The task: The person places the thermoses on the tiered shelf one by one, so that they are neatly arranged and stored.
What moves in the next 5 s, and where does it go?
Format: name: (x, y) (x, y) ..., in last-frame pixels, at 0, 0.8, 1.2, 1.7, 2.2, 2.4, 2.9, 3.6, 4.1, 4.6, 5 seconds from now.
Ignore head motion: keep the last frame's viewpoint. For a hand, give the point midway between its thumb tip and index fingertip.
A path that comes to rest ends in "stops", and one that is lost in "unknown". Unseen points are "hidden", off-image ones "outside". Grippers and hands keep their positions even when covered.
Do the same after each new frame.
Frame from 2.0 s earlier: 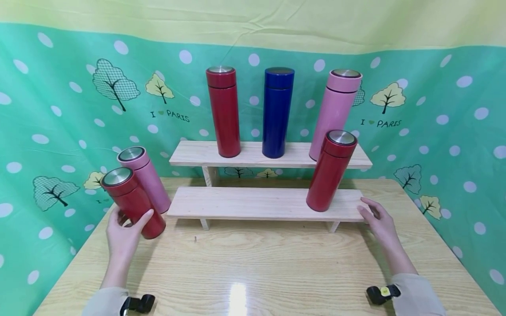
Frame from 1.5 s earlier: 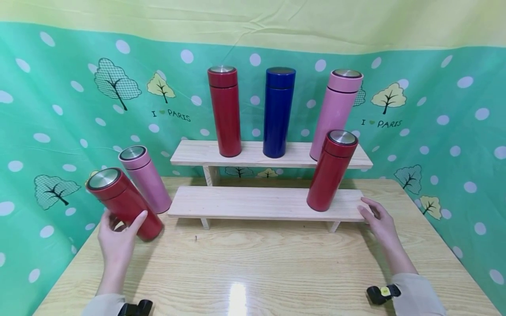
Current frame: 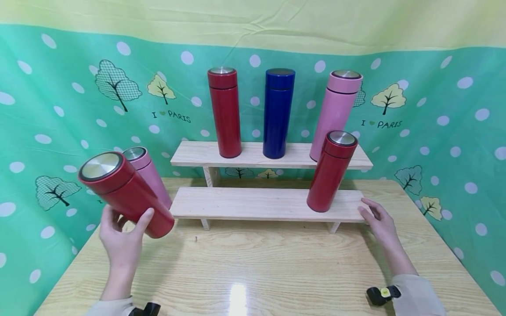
red thermos with steel top: (129, 196) (184, 180) (208, 177) (230, 175) (247, 173) (254, 172) (268, 173) (283, 171) stops
left hand: (131, 202) (183, 189) (206, 185) (227, 182) (243, 179) (250, 178) (264, 177) (278, 175) (280, 174) (277, 174) (275, 175)

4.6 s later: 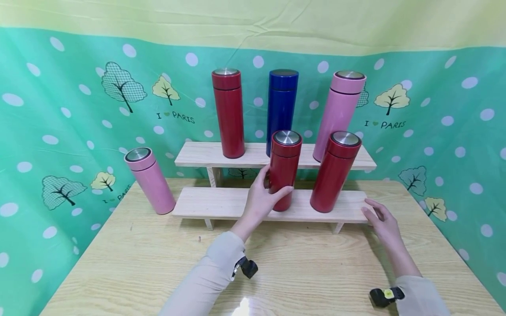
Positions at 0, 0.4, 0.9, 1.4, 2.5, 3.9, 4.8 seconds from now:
left hand: (281, 174) (278, 175) (263, 182) (233, 182) (151, 195) (137, 185) (140, 179)

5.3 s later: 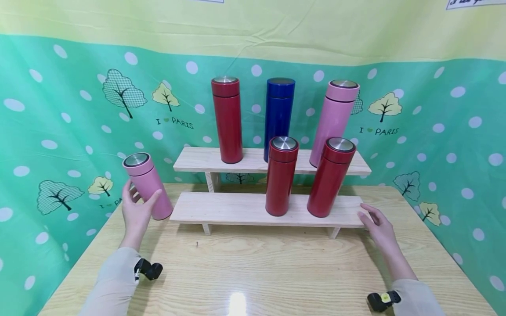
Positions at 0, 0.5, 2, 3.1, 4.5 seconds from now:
pink thermos with steel top: (149, 186) (145, 189) (131, 183) (172, 176) (221, 170)
left hand: (138, 182) (134, 186) (122, 182) (164, 175) (213, 168)

